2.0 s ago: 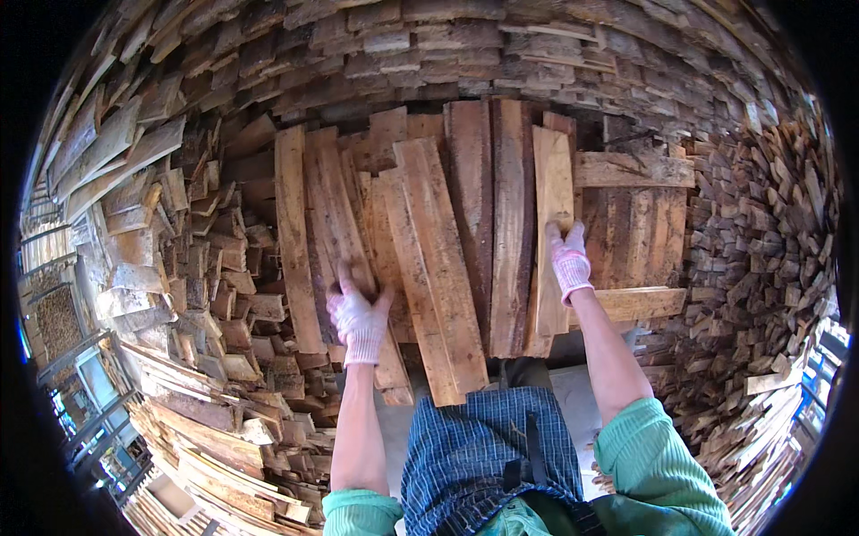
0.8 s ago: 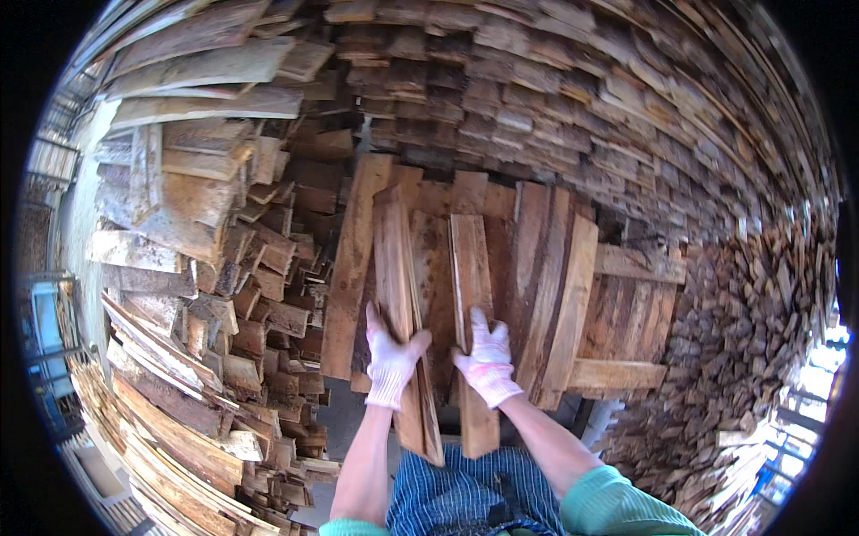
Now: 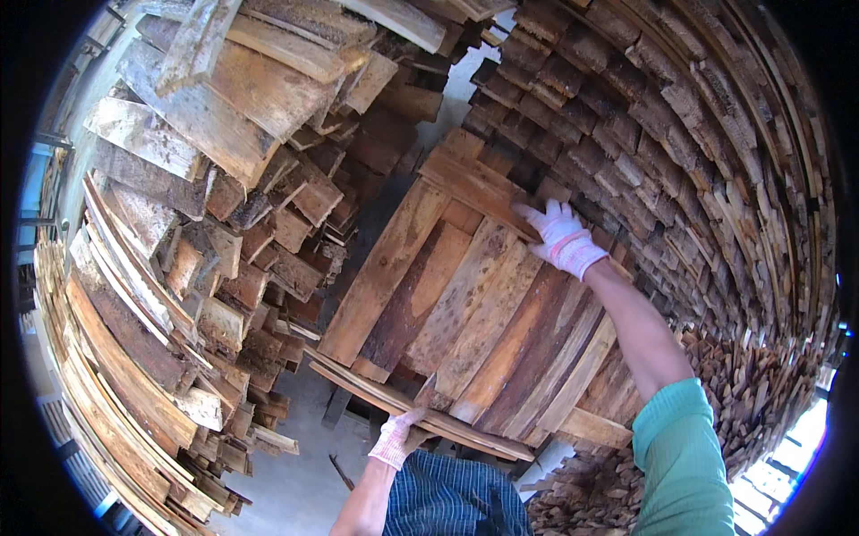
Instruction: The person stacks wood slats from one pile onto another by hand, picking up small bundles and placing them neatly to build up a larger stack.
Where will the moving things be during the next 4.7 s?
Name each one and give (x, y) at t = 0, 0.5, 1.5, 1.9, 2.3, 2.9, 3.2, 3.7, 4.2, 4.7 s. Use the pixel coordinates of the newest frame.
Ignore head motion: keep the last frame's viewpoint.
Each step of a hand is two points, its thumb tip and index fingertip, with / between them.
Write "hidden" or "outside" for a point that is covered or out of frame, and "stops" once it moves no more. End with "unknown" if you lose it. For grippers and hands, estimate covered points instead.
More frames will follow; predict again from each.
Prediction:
small bunch of brown slats: (416, 410) (417, 423) (450, 365) (451, 371) (450, 380) stops
pair of reddish-brown slats: (517, 212) (512, 210) (547, 222) stops
large bundle of mixed slats: hidden hidden hidden outside outside outside outside outside outside (365, 160)
left hand: (421, 409)/(425, 402) (417, 423)/(419, 414) (421, 355)/(453, 327) (433, 381)/(446, 330) (217, 67)/(193, 59) unknown
right hand: (534, 246)/(518, 204) (532, 245)/(515, 202) (485, 400)/(473, 378) (480, 403)/(470, 369) (473, 379)/(466, 342) unknown

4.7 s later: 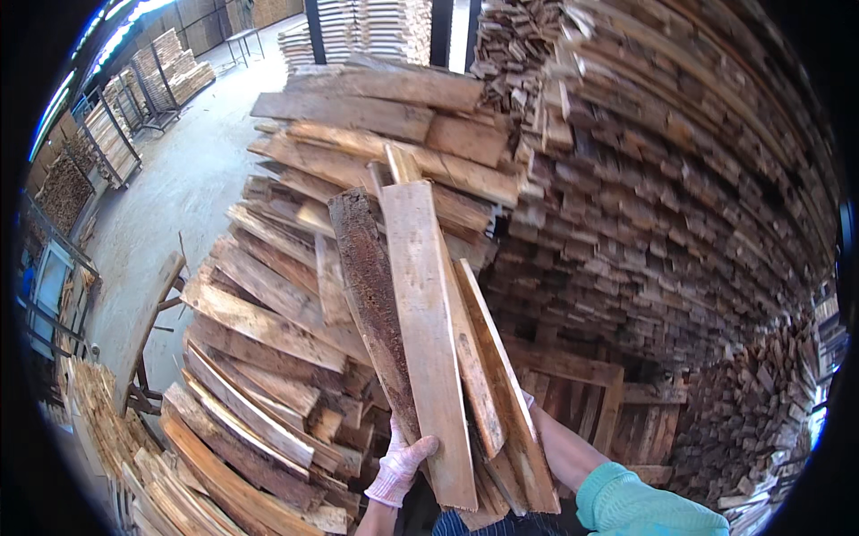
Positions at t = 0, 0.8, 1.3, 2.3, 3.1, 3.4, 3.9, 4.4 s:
large bundle of mixed slats: (429, 348) (546, 421) (542, 423) (555, 427) hidden hidden hidden hidden
mottled brown slat: hidden hidden hidden (599, 414) (617, 432) stops
dark bark-covered slat: hidden hidden hidden hidden (578, 431) (578, 431) (588, 449) (627, 430)
orange-tan slat: hidden hidden hidden hidden (575, 433) (579, 436) (569, 441) (602, 434)
left hand: (436, 442)/(407, 402) (552, 441)/(516, 413) (521, 454)/(502, 418) (565, 453)/(572, 423) (563, 462)/(559, 433) (566, 461)/(560, 432) (560, 471)/(539, 455) (585, 474)/(581, 456)
right hand: (498, 376)/(491, 373) (571, 438)/(579, 417) (586, 449)/(599, 434) (581, 440)/(605, 411) (603, 439)/(617, 424) (605, 461)/(618, 445) (581, 505)/(586, 502) (611, 483)/(626, 466)

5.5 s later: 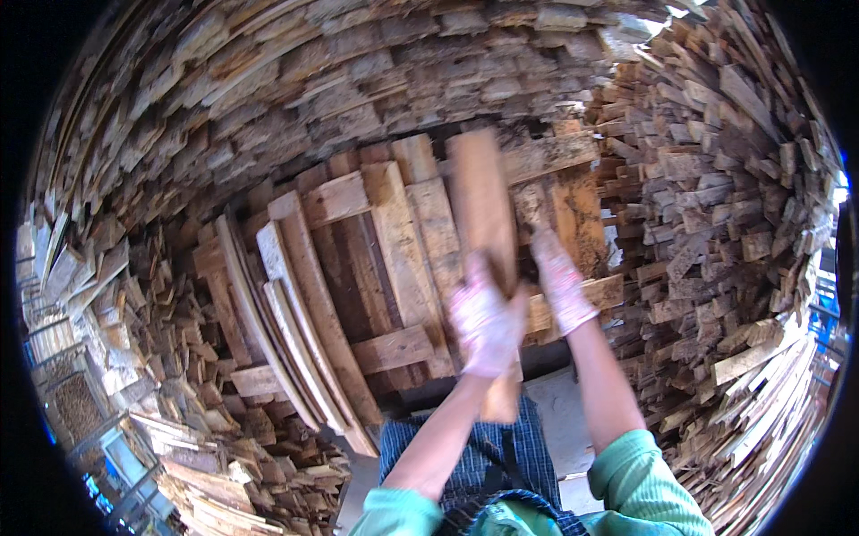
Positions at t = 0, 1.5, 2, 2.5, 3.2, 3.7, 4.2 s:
orange-tan slat: (489, 268) (518, 287) (517, 265) stops
long brown slat: (255, 322) (233, 319) (245, 328) stops
short pale slat: (302, 355) (271, 358) (243, 363) (260, 341) (533, 278) (553, 257) (553, 257)
long pale slat: (298, 315) (298, 315) (294, 340) (310, 318) (610, 229) (597, 207) (581, 244)
speckled tan slat: (322, 306) (322, 306) (322, 306) (322, 306) (322, 306) (322, 306) (293, 337)
left hand: (520, 288)/(475, 252) (262, 353)/(232, 337) (248, 354)/(221, 337) (268, 323)/(226, 303) (555, 278)/(503, 240) (551, 286)/(533, 252) (316, 341)/(269, 328)
right hand: (532, 239)/(523, 226) (514, 248)/(517, 218) (315, 345)/(300, 301) (315, 326)/(329, 269) (588, 230)/(608, 184) (576, 210)/(596, 184) (566, 229)/(589, 201)

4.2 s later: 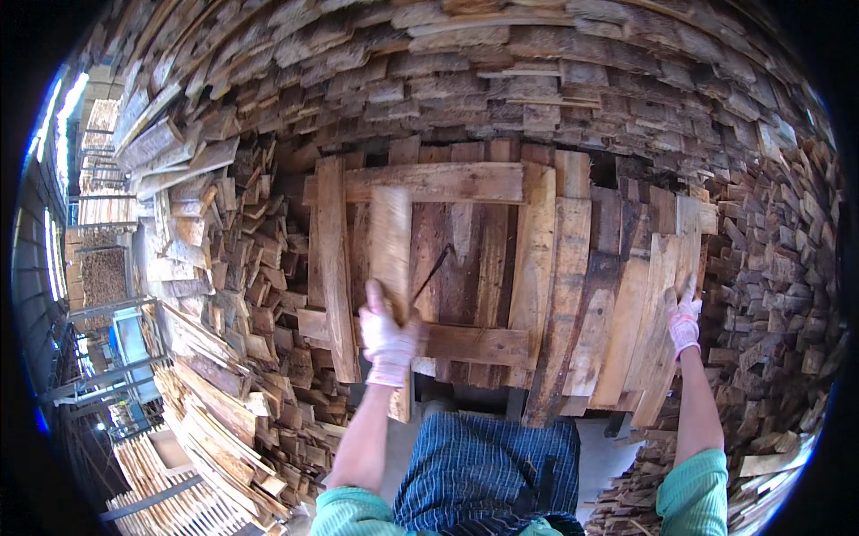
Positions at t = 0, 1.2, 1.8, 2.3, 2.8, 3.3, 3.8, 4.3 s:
mottled brown slat: (566, 288) (566, 288) (560, 254) (567, 254) (567, 254) hidden hidden hidden
long pale slat: (678, 308) (709, 301) (703, 287) (704, 292) (686, 263) (671, 261) hidden hidden
speckled tan slat: (392, 295) (382, 258) stops
left hand: (413, 307)/(368, 277) (498, 427)/(512, 435) (535, 367)/(563, 364) (603, 401)/(619, 403) (578, 413)/(597, 413) (257, 304)/(255, 294) (168, 195)/(183, 210) (167, 192)/(182, 201)
right hand: (668, 289)/(695, 271) (695, 251)/(724, 237) (695, 239)/(720, 220) (691, 266)/(716, 251) (673, 254)/(695, 233) (521, 267)/(529, 237) (170, 135)/(164, 85) (170, 138)/(173, 82)

